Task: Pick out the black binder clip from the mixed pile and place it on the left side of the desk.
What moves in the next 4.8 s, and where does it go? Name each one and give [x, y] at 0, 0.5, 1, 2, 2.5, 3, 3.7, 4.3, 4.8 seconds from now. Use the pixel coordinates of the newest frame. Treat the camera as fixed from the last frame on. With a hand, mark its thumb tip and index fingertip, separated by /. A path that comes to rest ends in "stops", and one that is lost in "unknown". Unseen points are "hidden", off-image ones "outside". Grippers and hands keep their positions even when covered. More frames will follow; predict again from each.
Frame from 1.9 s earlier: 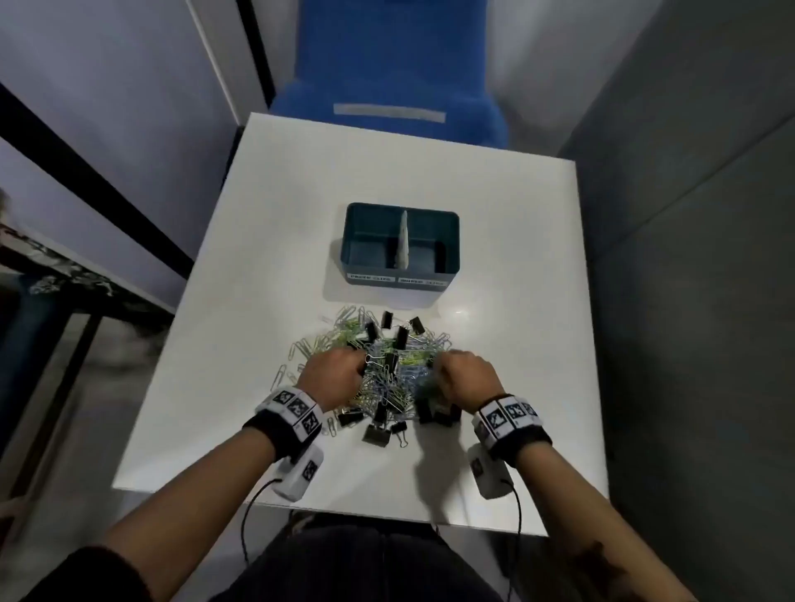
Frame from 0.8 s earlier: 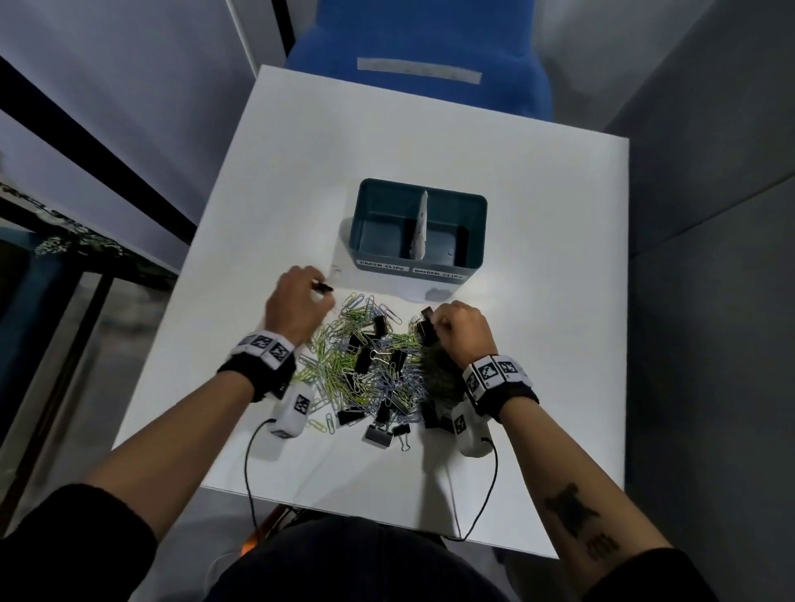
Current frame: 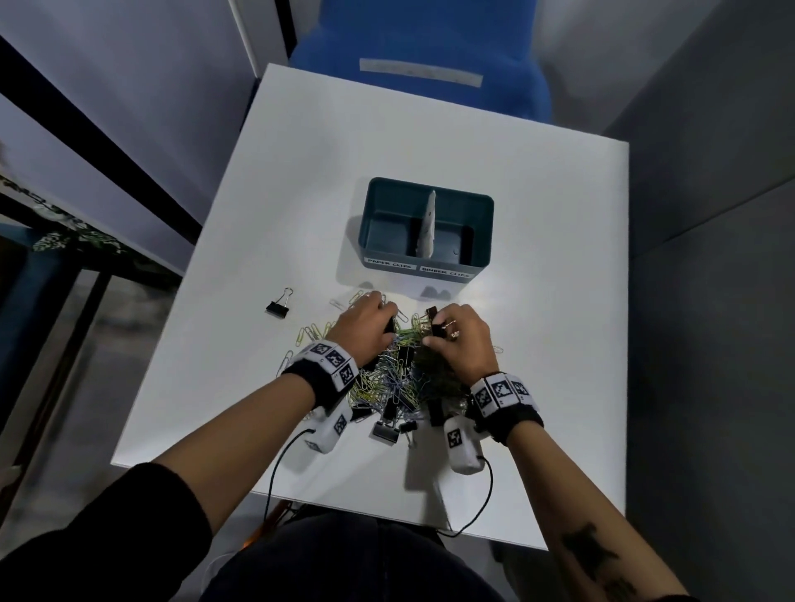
black binder clip: [390, 324] [382, 325] [289, 332] [254, 389] stops
black binder clip: hidden hidden hidden hidden [398, 360] [393, 345] [298, 336] [280, 344] [266, 351]
black binder clip: [440, 330] [506, 340] [509, 346] stops
black binder clip: [431, 314] [431, 314] [435, 316] [527, 343] stops
black binder clip: hidden hidden hidden [471, 367] [468, 365] [456, 360] [460, 367] [473, 366] [460, 369]
left hand: [393, 335]/[391, 316] [390, 331]/[393, 316] [290, 319]/[297, 311] [394, 371]/[405, 346] [386, 378]/[397, 348] [380, 349]/[380, 344] [279, 329]/[283, 332] [286, 348]/[283, 331] [359, 356]/[361, 339]
right hand: [425, 341]/[436, 326] [502, 346]/[502, 332] [449, 333]/[433, 308] [525, 351]/[534, 335] [462, 380]/[465, 359] [460, 370]/[460, 359] [469, 376]/[465, 369] [469, 374]/[468, 357] [446, 382]/[456, 359]

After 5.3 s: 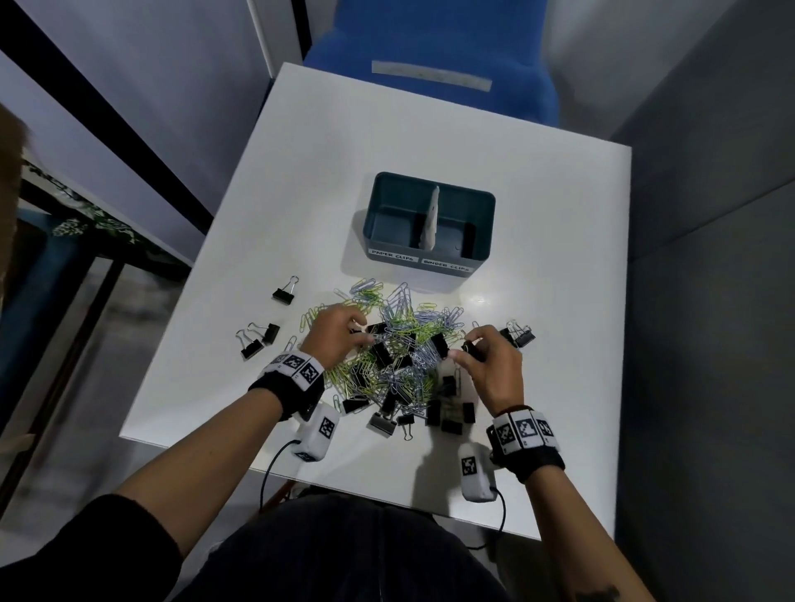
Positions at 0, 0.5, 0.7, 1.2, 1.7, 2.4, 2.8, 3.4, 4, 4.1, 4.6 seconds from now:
black binder clip: [353, 325] [342, 323] [332, 322] [294, 323] [270, 317] [261, 327] stops
black binder clip: hidden hidden hidden hidden hidden hidden [384, 329] [373, 324] [260, 325] [250, 324] [240, 309]
black binder clip: [473, 351] [463, 357] [472, 352] [462, 354] [499, 353] [521, 365] stops
black binder clip: [468, 412] [468, 412] [468, 412] [468, 412] [468, 412] [469, 410] [475, 400] [512, 389] stops
black binder clip: [451, 426] [451, 426] [451, 426] [451, 426] [451, 426] [451, 426] [451, 426] [446, 423] [448, 432] [457, 434] [475, 427]
left hand: [373, 339]/[366, 328] [345, 336]/[363, 316] [337, 328]/[348, 315] [294, 317]/[303, 306] [268, 317]/[270, 303] [380, 373]/[390, 342] [386, 362]/[386, 342] [369, 312]/[378, 309] [252, 313]/[262, 308] [240, 313]/[250, 308] [293, 348]/[295, 335]
right hand: [449, 353]/[468, 345] [447, 360]/[452, 346] [454, 351]/[460, 345] [449, 357]/[461, 351] [491, 353]/[489, 345] [460, 410]/[467, 385] [470, 409]/[466, 395] [447, 415]/[453, 402] [451, 445]/[448, 434] [459, 449]/[459, 437] [481, 427]/[480, 413]

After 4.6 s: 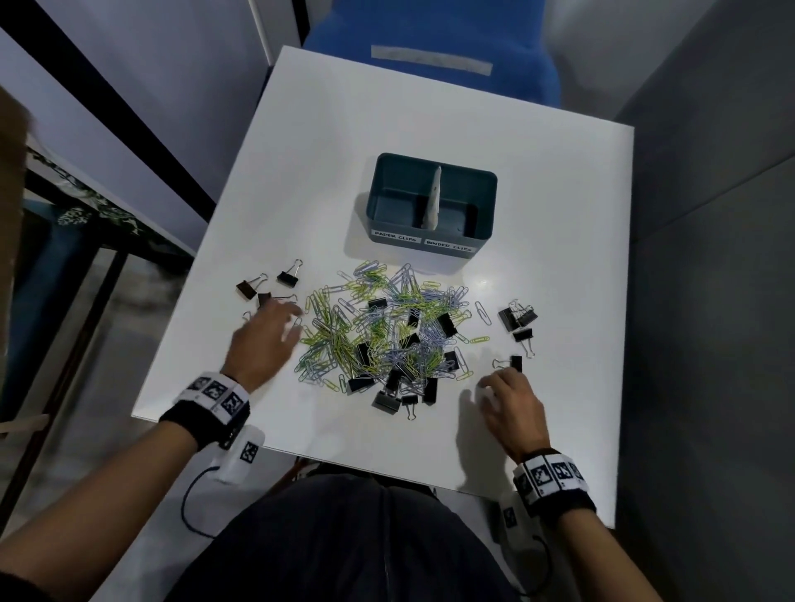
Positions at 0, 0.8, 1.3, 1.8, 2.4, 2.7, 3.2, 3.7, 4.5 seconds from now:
black binder clip: [360, 382] [328, 346] [307, 322] [259, 346] stops
black binder clip: [386, 402] [386, 402] [386, 402] [386, 402] [393, 400] [396, 400] [306, 323] [262, 301] [260, 304]
black binder clip: [478, 403] [504, 392] stops
black binder clip: [430, 390] [428, 388] [479, 361] [522, 355] [529, 357] stops
black binder clip: [451, 361] [451, 361] [451, 361] [451, 361] [453, 362] [448, 360] [479, 349] [528, 341] [514, 340]
left hand: [298, 328]/[300, 315] [367, 379]/[380, 359] [298, 320]/[306, 314] [248, 351]/[251, 333] [379, 404]/[394, 396] [389, 409]/[397, 395] [313, 335]/[318, 315] [260, 312]/[262, 297] [385, 314]/[388, 295]
right hand: [484, 403]/[483, 390] [418, 402]/[426, 383] [481, 371]/[481, 353] [526, 358]/[522, 344] [459, 378]/[448, 349] [441, 376]/[450, 353] [475, 364]/[474, 341] [528, 351]/[523, 337] [447, 349]/[439, 317]

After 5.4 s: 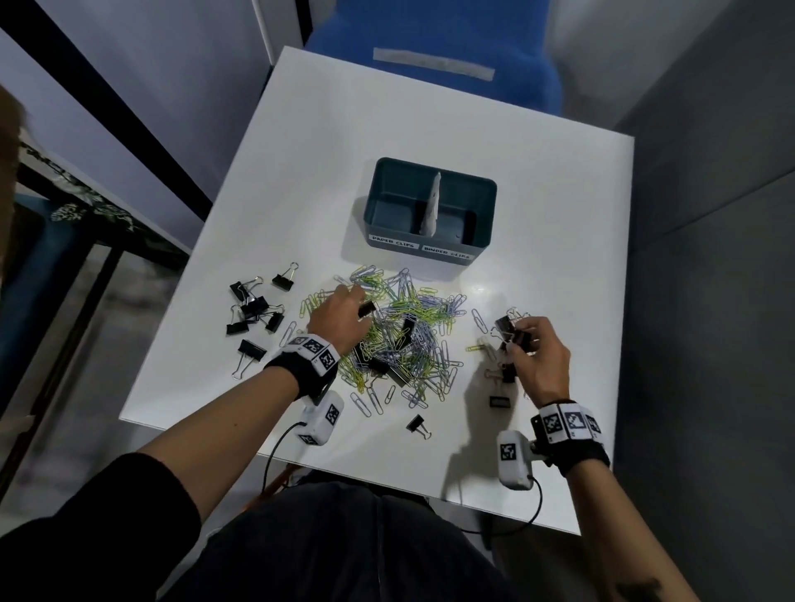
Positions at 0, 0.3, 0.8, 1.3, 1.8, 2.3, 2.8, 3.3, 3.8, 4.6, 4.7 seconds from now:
black binder clip: [366, 309] [373, 313] [367, 317] [372, 319] [317, 284] [291, 288] [266, 291] stops
black binder clip: [361, 355] [361, 355] [361, 355] [361, 355] [361, 355] [361, 355] [364, 358] [366, 361] [366, 361] [331, 339] [330, 341]
black binder clip: [522, 339] [503, 354] [466, 362] [541, 351] [523, 372] [523, 372] [523, 372] [523, 372] hidden hidden hidden
black binder clip: [399, 375] [399, 375] [399, 375] [399, 375] [399, 375] [407, 377] [411, 371] [433, 367] [492, 366] [518, 390] [518, 390]
left hand: [369, 318]/[362, 299] [376, 322]/[367, 303] [364, 323]/[366, 310] [368, 330]/[371, 315] [324, 293]/[327, 280] [273, 291]/[272, 273] [370, 376]/[371, 350] [358, 355]/[363, 355] [369, 380]/[370, 349] [344, 358]/[336, 332] [342, 359]/[333, 334]
right hand: [513, 348]/[517, 330] [492, 365]/[492, 344] [454, 367]/[453, 348] [524, 356]/[534, 338] [445, 380]/[441, 370] [416, 397]/[409, 375] [412, 389]/[414, 369] [434, 374]/[426, 361] [497, 363]/[494, 350] [446, 382]/[444, 365] [419, 391]/[414, 372]

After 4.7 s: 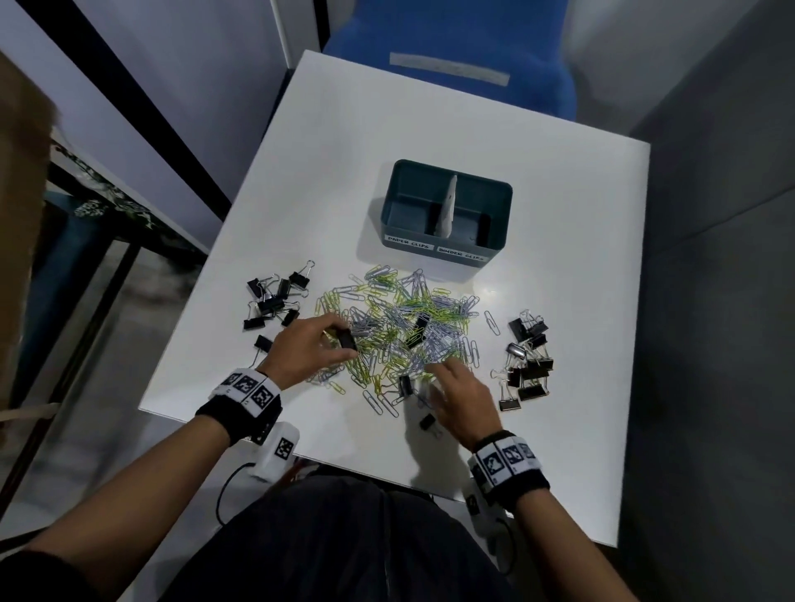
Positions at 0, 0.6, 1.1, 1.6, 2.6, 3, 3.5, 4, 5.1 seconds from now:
black binder clip: [345, 338] [265, 322] [355, 360] [376, 375] [242, 333] [250, 336] [245, 341] stops
black binder clip: [405, 386] [406, 397] [452, 380] [518, 370] hidden hidden hidden hidden hidden
black binder clip: [415, 339] [415, 339] [415, 339] [415, 339] [415, 339] [415, 339] [406, 336] [398, 333] [352, 309]
black binder clip: [422, 323] [422, 323] [422, 323] [422, 323] [425, 322] [426, 321] [428, 327] [425, 335] [473, 346]
left hand: [357, 356]/[349, 332] [281, 327]/[269, 321] [327, 338]/[332, 344] [370, 391]/[378, 366] [254, 344]/[253, 340] [256, 340]/[260, 327] [411, 360]/[421, 329] [402, 343]/[398, 331] [360, 316]/[370, 303]
right hand: [431, 390]/[427, 371] [412, 405]/[406, 390] [448, 382]/[448, 363] [511, 369]/[519, 354] [433, 346]/[414, 321] [441, 340]/[424, 318] [440, 343]/[429, 325] [419, 343]/[427, 333] [462, 348]/[461, 334]

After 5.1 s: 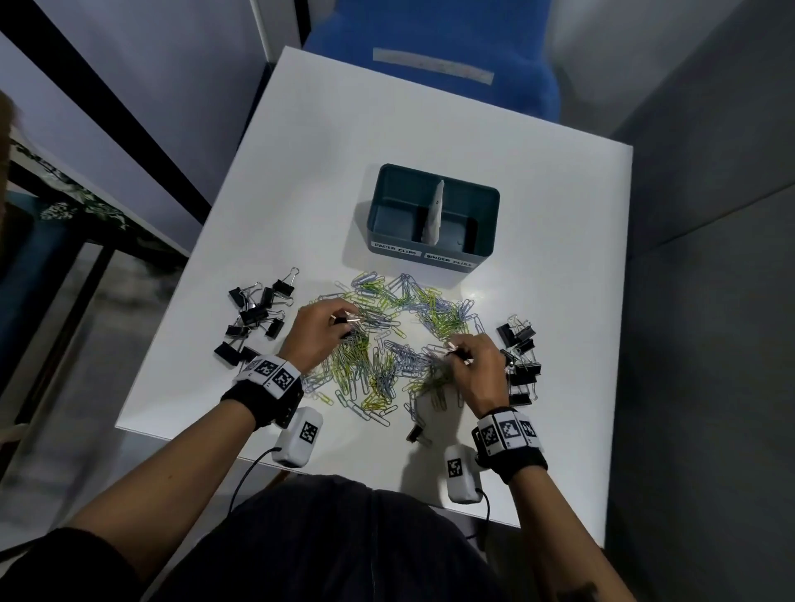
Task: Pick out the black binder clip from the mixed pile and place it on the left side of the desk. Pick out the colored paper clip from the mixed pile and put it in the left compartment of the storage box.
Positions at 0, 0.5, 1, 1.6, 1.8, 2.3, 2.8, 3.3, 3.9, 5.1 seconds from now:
black binder clip: [415, 433] [415, 433] [415, 433] [412, 425] [446, 433] hidden hidden hidden hidden hidden
black binder clip: [339, 319] [254, 274] [268, 292] stops
black binder clip: [462, 354] [551, 352] hidden hidden hidden hidden hidden hidden hidden hidden
left hand: [347, 326]/[358, 312] [263, 282]/[269, 276] [284, 365]/[286, 349] [327, 380]/[339, 357] [337, 409]/[355, 380] [328, 406]/[316, 355] [348, 404]/[336, 374] [351, 353]/[337, 325] [372, 326]/[354, 286] [377, 313]/[363, 277]
right hand: [451, 356]/[450, 342] [539, 353]/[543, 341] [463, 387]/[468, 377] [420, 451]/[413, 432] [456, 457]/[445, 438] [430, 414]/[432, 384] [410, 414]/[419, 385] [438, 370]/[449, 352] [427, 333]/[454, 303] [378, 338]/[386, 306]

